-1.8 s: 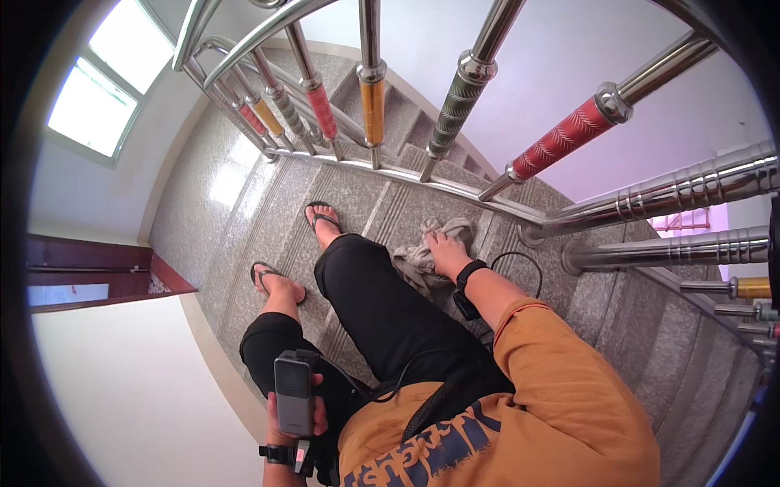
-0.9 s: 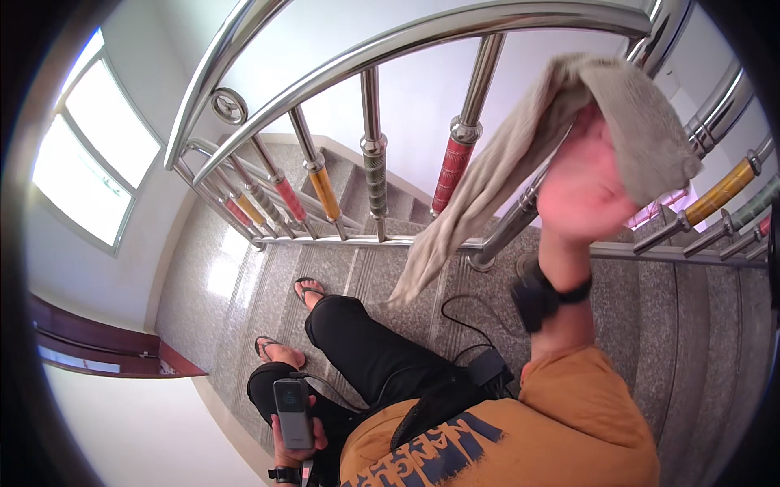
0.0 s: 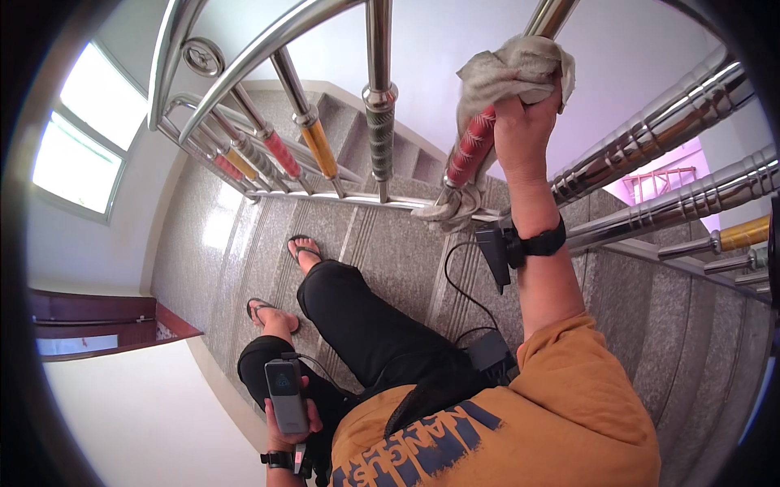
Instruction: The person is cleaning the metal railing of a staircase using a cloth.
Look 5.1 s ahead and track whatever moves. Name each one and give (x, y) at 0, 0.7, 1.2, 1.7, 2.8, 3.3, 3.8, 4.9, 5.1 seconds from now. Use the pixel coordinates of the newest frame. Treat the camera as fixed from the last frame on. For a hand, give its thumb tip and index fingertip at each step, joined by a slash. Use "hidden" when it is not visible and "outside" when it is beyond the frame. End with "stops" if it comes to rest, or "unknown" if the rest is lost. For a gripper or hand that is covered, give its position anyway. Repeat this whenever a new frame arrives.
beige cleaning cloth: (506, 75) (454, 194) (450, 211) (587, 154) (442, 204) (605, 128) (488, 175) (385, 118) (393, 115)
right hand: (495, 68)/(525, 50) (439, 180)/(442, 169) (456, 191)/(460, 184) (615, 162)/(638, 120) (456, 205)/(456, 188) (658, 94)/(662, 36) (484, 154)/(470, 150) (434, 66)/(400, 48) (435, 82)/(402, 65)

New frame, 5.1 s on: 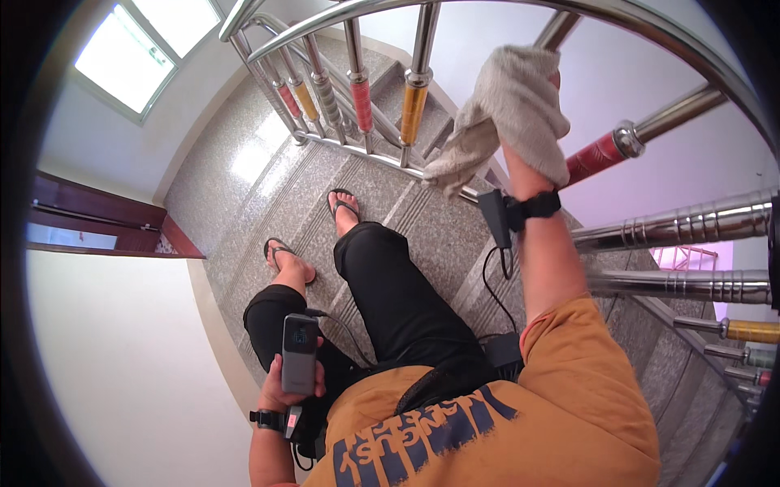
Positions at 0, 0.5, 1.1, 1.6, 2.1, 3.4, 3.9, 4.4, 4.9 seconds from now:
beige cleaning cloth: (512, 110) (460, 189) (686, 196) (714, 138) (446, 38) (434, 75) (381, 70) (370, 65) (383, 79)
grey power bank: (300, 354) (302, 355) (302, 347) (297, 351) (305, 385) (247, 219) (151, 168) (146, 157) (131, 152)
left hand: (269, 350)/(318, 339) (273, 352)/(323, 343) (274, 346)/(318, 335) (268, 352)/(311, 334) (271, 393)/(321, 379) (226, 199)/(268, 236) (127, 148)/(181, 183) (130, 132)/(163, 166) (116, 128)/(153, 158)
right hand: (563, 98)/(535, 68) (456, 176)/(464, 165) (714, 275)/(723, 238) unknown

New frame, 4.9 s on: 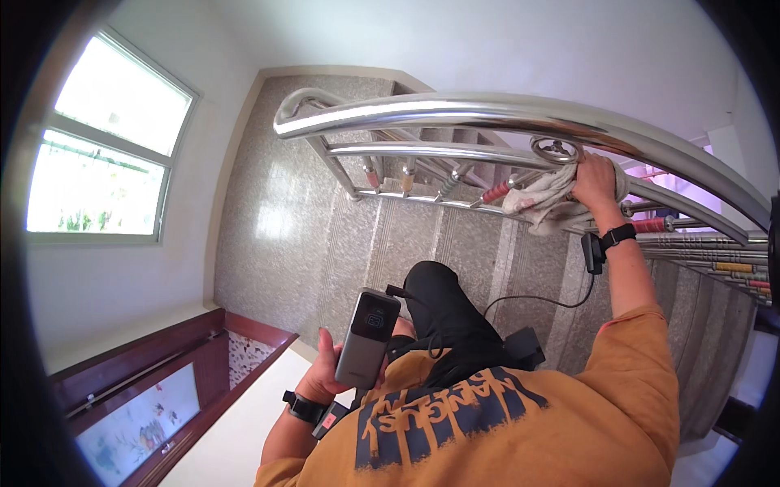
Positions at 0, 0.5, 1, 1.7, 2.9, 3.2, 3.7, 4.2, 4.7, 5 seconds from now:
beige cleaning cloth: (551, 198) (549, 196) (587, 209) (430, 118) (313, 133) (296, 136) (283, 126) (306, 132) (388, 115) (369, 126)
grey power bank: (367, 338) (338, 266) (328, 222) (251, 241) (233, 199) (235, 196) (239, 195) (226, 196) (240, 183) (247, 182)
left hand: (313, 328)/(386, 325) (285, 249)/(358, 263) (288, 193)/(339, 235) (216, 230)/(268, 235) (203, 191)/(244, 204) (206, 184)/(244, 202) (221, 176)/(254, 194) (209, 177)/(239, 192) (219, 166)/(244, 185) (227, 162)/(252, 183)
right hand: (577, 170)/(577, 157) (580, 179)/(580, 173) (615, 209)/(629, 200) (447, 113)/(460, 97) (331, 127)/(332, 116) (312, 130)/(314, 121) (298, 126)/(301, 117) (318, 128)/(323, 111) (407, 106)/(435, 111) (387, 119)/(408, 114)

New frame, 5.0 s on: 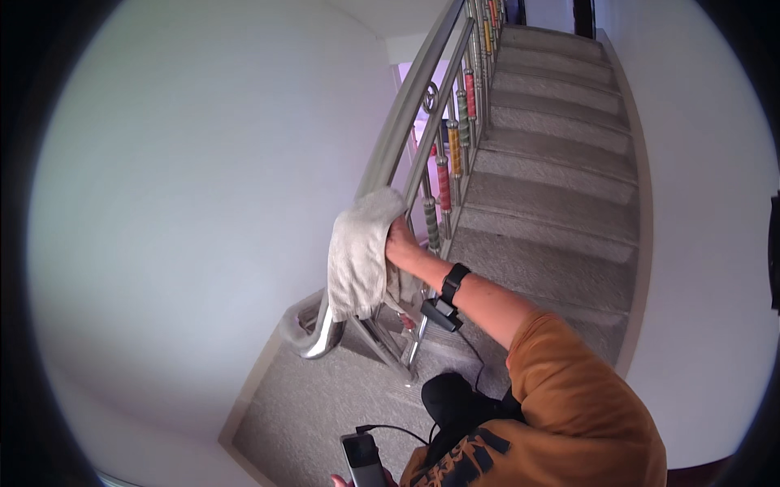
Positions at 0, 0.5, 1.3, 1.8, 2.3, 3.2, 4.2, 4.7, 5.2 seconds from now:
beige cleaning cloth: (363, 253) (446, 215) (533, 223) (546, 217) (568, 52) (565, 65) (506, 60) (464, 77) (469, 131)
grey power bank: (363, 460) (371, 471) (378, 442) (415, 361) (414, 317) (402, 269) (468, 236) (468, 247) (474, 207)
left hand: (322, 475)/(366, 457) (324, 480)/(387, 470) (334, 444)/(386, 442) (374, 353)/(424, 369) (368, 299)/(422, 322) (350, 247)/(409, 266) (427, 228)/(459, 244) (437, 237)/(460, 255) (450, 191)/(474, 219)
right hand: (365, 230)/(371, 201) (439, 194)/(435, 172) (537, 201)/(533, 178) (539, 203)/(535, 201) (592, 51)/(572, 40) (574, 47)/(562, 46) (506, 21)/(498, 23) (457, 53)/(449, 54) (465, 116)/(458, 117)

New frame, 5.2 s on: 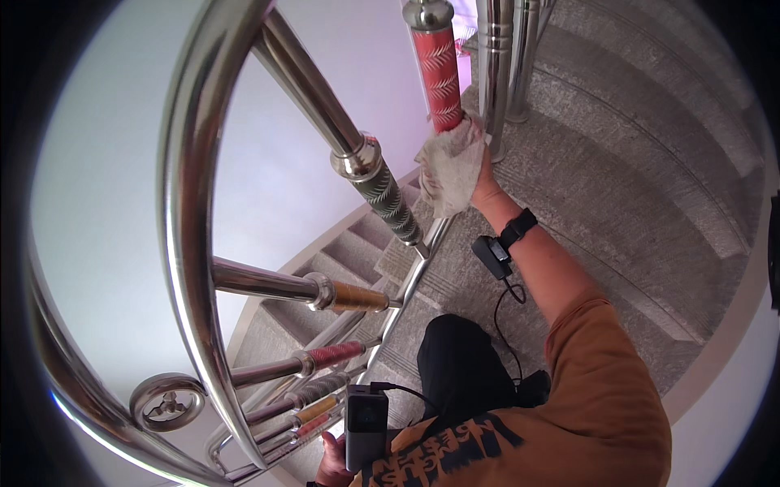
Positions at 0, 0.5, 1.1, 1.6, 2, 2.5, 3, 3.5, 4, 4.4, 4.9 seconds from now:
beige cleaning cloth: (451, 164) (444, 196) (376, 219) (410, 254) (416, 262) (327, 299) (376, 303) (392, 313) (298, 288) (236, 371) (262, 407)
grey power bank: (366, 429) (371, 441) (369, 448) (368, 447) (382, 453) (380, 459) (376, 459) (377, 461) (377, 457) (378, 457) (370, 463)
left hand: (314, 434)/(376, 417) (320, 450)/(381, 424) (318, 459)/(381, 435) (319, 458)/(384, 440) (333, 472)/(390, 454) (334, 474)/(391, 455) (329, 473)/(382, 446) (332, 477)/(387, 452) (338, 465)/(390, 455) (333, 471)/(389, 454) (324, 477)/(386, 462)
right hand: (448, 125)/(435, 120) (451, 164)/(441, 166) (334, 102)/(329, 85) (393, 236)/(398, 211) (402, 246)/(408, 219) (288, 278)/(278, 239) (359, 297)/(359, 279) (388, 303)/(387, 283) (247, 240)/(207, 183) (204, 351)/(185, 317) (262, 425)/(237, 418)

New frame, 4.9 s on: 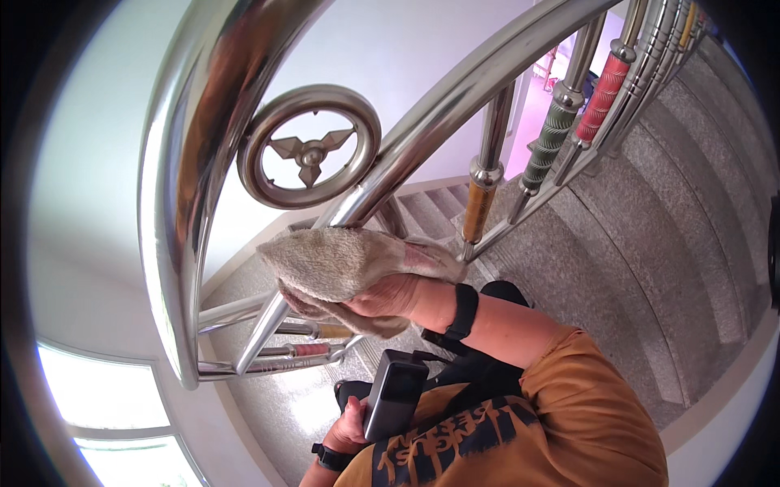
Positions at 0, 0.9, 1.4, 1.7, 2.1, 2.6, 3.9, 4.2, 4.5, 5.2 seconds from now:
beige cleaning cloth: (347, 268) (334, 219) (500, 143) (483, 177) (454, 256) (452, 264) (434, 277) (372, 227) (365, 224) (280, 319)
grey power bank: (395, 396) (395, 381) (391, 386) (391, 392) (385, 402) (385, 405) (391, 408) (393, 406) (388, 406) (362, 413)
left hand: (339, 395)/(406, 403) (339, 383)/(400, 388) (335, 387)/(397, 391) (339, 394)/(398, 398) (332, 402)/(387, 393) (332, 405)/(388, 393) (341, 415)/(399, 412) (350, 413)/(402, 407) (349, 416)/(398, 408) (330, 425)/(379, 412)
right hand: (329, 292)/(307, 269) (301, 257)/(271, 213) (521, 83)/(493, 50) (498, 144)/(485, 125) (450, 238)/(466, 226) (450, 244)/(463, 238) (406, 279)/(409, 272) (380, 257)/(364, 205) (374, 253)/(327, 223) (267, 340)/(260, 329)

